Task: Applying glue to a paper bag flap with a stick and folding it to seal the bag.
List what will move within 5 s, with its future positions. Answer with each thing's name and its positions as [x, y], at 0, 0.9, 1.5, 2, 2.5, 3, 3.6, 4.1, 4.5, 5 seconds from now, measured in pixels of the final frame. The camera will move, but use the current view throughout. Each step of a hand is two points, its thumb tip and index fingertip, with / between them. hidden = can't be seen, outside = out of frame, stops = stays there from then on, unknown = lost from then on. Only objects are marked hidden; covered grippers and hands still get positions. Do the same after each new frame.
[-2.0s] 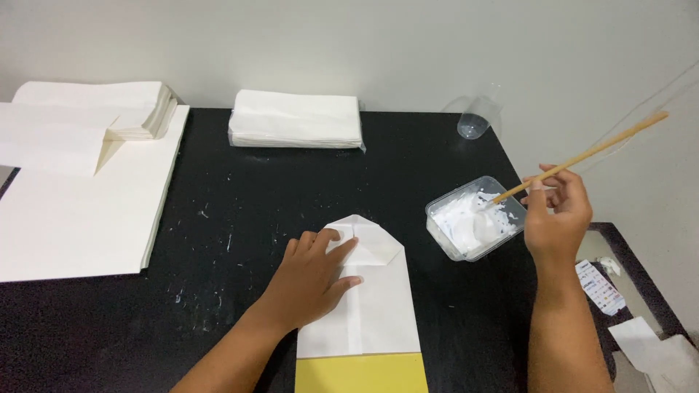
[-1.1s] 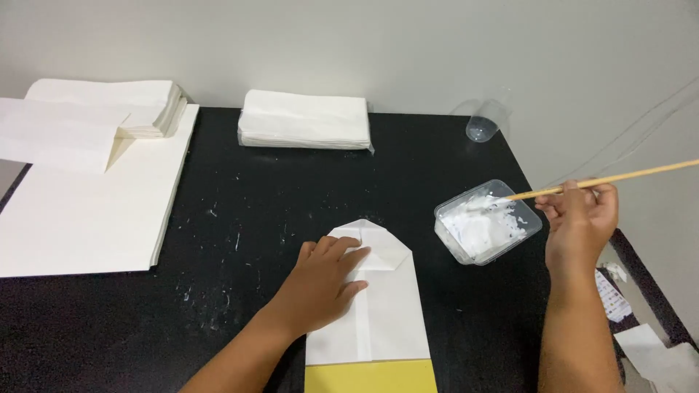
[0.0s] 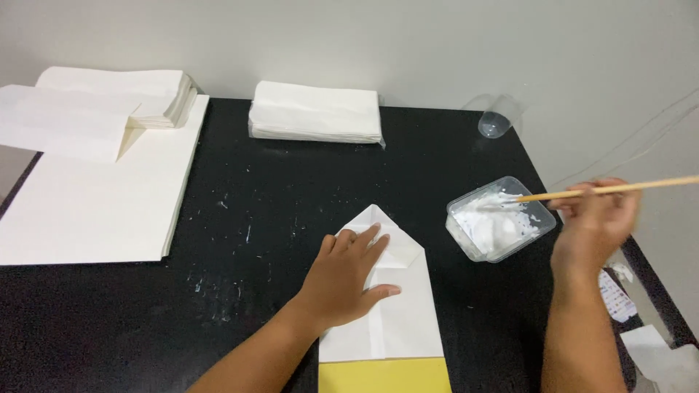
wooden glue stick: [606, 190] [620, 185] [610, 191] [515, 206] [468, 215] [455, 213] [463, 209] [455, 196] [460, 198] [468, 195]
left hand: [397, 288]/[387, 238] [396, 288]/[386, 238] [396, 291]/[384, 236] [396, 282]/[396, 239] [412, 298]/[401, 239] stops
right hand: [585, 190]/[597, 185] [589, 187]/[599, 181] [595, 192]/[610, 187] [479, 200]/[486, 190] [427, 214]/[432, 203] [415, 216]/[418, 203] [423, 209]/[427, 198] [418, 200]/[423, 199] [422, 198]/[428, 196] [428, 194]/[434, 191]

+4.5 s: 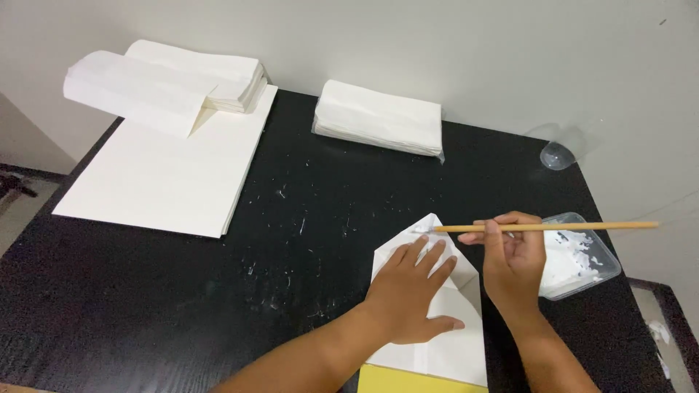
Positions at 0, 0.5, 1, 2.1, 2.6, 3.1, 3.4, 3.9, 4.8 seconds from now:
wooden glue stick: [535, 227] [544, 226] [560, 230] [550, 238] [555, 242] [545, 240] [548, 241] [561, 241] [581, 244]
left hand: [464, 322]/[455, 258] [463, 322]/[456, 257] [464, 324]/[455, 257] [466, 328]/[456, 255] [466, 328]/[455, 256] [465, 327]/[456, 256] [465, 326]/[455, 256] [464, 325]/[454, 256] [445, 288]/[448, 257]
right hand: [491, 221]/[498, 220] [499, 218]/[506, 215] [514, 218]/[522, 213] [504, 227]/[512, 214] [507, 228]/[516, 216] [499, 230]/[507, 216] [500, 232]/[510, 218] [510, 234]/[516, 221] [528, 240]/[534, 223]

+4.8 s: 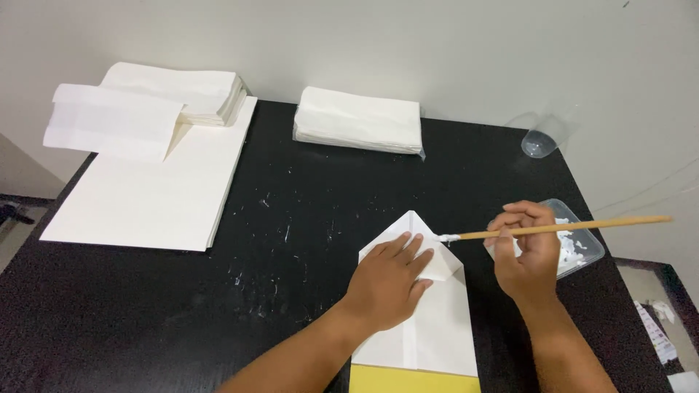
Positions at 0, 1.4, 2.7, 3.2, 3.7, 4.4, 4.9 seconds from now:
wooden glue stick: [554, 228] [552, 233] [538, 233] [625, 223] [630, 191] [580, 187] [575, 190]
right hand: [504, 228]/[508, 211] [499, 231]/[502, 212] [486, 224]/[491, 210] [621, 211]/[637, 202] [602, 200]/[628, 189] [539, 227]/[564, 186] [500, 277]/[517, 204]

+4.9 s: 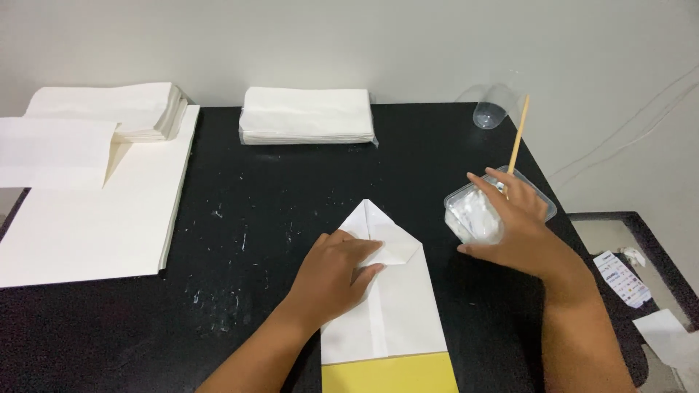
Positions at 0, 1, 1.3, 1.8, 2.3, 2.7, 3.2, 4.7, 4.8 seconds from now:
left hand: [379, 269]/[380, 244] [366, 262]/[337, 220] [372, 260]/[346, 218] [369, 258]/[364, 221] [367, 262]/[371, 229] [370, 263]/[374, 238] [367, 257]/[349, 214] [351, 234]/[353, 218] [361, 246]/[353, 216]
right hand: [461, 253]/[467, 179] [385, 265]/[399, 218] [384, 267]/[397, 216] [379, 267]/[380, 220] [384, 263]/[377, 241] [385, 264]/[379, 255] [382, 266]/[378, 248] [394, 230]/[395, 212] [393, 231]/[396, 212]

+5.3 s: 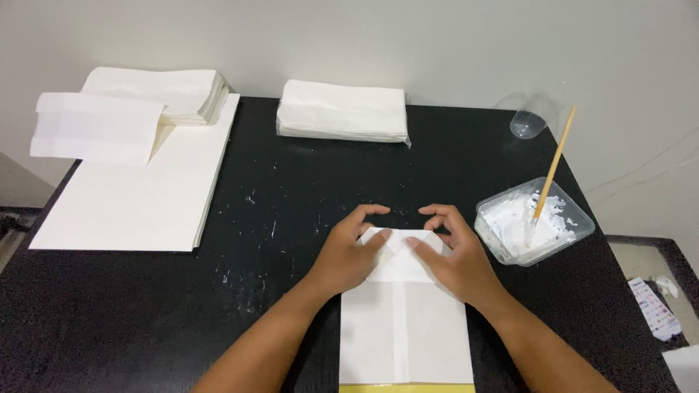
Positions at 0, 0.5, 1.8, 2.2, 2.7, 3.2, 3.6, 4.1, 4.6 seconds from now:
left hand: [386, 239]/[388, 215] [391, 252]/[387, 217] [373, 228]/[383, 216] [372, 228]/[381, 215] [389, 245]/[383, 214] [385, 254]/[387, 216] [387, 244]/[385, 211] [376, 232]/[384, 214] [386, 248]/[385, 212]
right hand: [417, 241]/[423, 216] [424, 237]/[424, 217] [433, 230]/[421, 219] [435, 228]/[425, 215] [422, 237]/[423, 214] [412, 245]/[421, 213] [420, 238]/[422, 216] [425, 233]/[425, 213] [426, 233]/[424, 213]

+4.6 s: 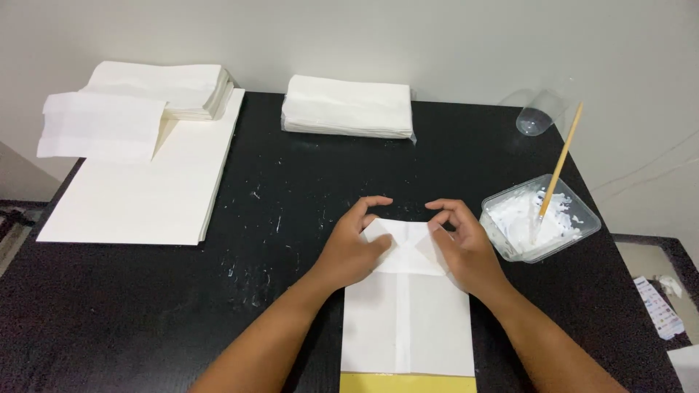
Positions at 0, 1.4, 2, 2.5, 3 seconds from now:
left hand: [392, 242]/[390, 207] [390, 232]/[393, 210] [377, 211]/[384, 202] [377, 208]/[390, 201] [407, 244]/[401, 215]
right hand: [432, 228]/[429, 208] [438, 228]/[428, 213] [420, 270]/[413, 227] [420, 270]/[411, 247] [428, 244]/[427, 237]

